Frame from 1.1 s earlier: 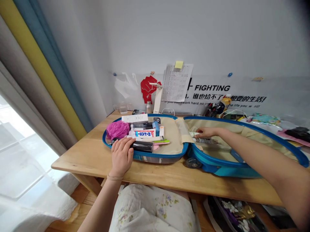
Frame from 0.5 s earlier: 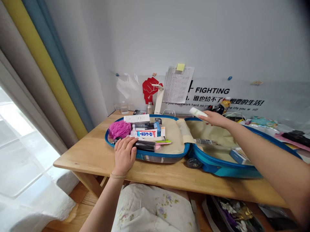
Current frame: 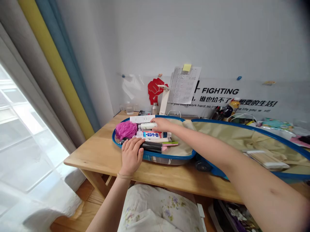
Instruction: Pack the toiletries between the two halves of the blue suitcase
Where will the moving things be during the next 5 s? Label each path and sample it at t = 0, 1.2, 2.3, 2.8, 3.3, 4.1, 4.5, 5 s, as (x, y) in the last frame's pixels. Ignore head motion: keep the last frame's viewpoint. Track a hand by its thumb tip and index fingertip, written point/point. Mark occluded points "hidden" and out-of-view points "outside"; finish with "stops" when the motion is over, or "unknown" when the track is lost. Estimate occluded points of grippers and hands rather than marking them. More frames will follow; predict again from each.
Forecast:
clear labeled bottle with white cap: hidden (212, 143) (146, 135) stops
small thin hair clip: hidden hidden hidden hidden (222, 146) (215, 144) (212, 143) (175, 131)
right hand: (152, 130)/(150, 123) (208, 135)/(211, 137) (151, 137)/(147, 131) (150, 136)/(150, 133) (215, 134)/(216, 135) unknown

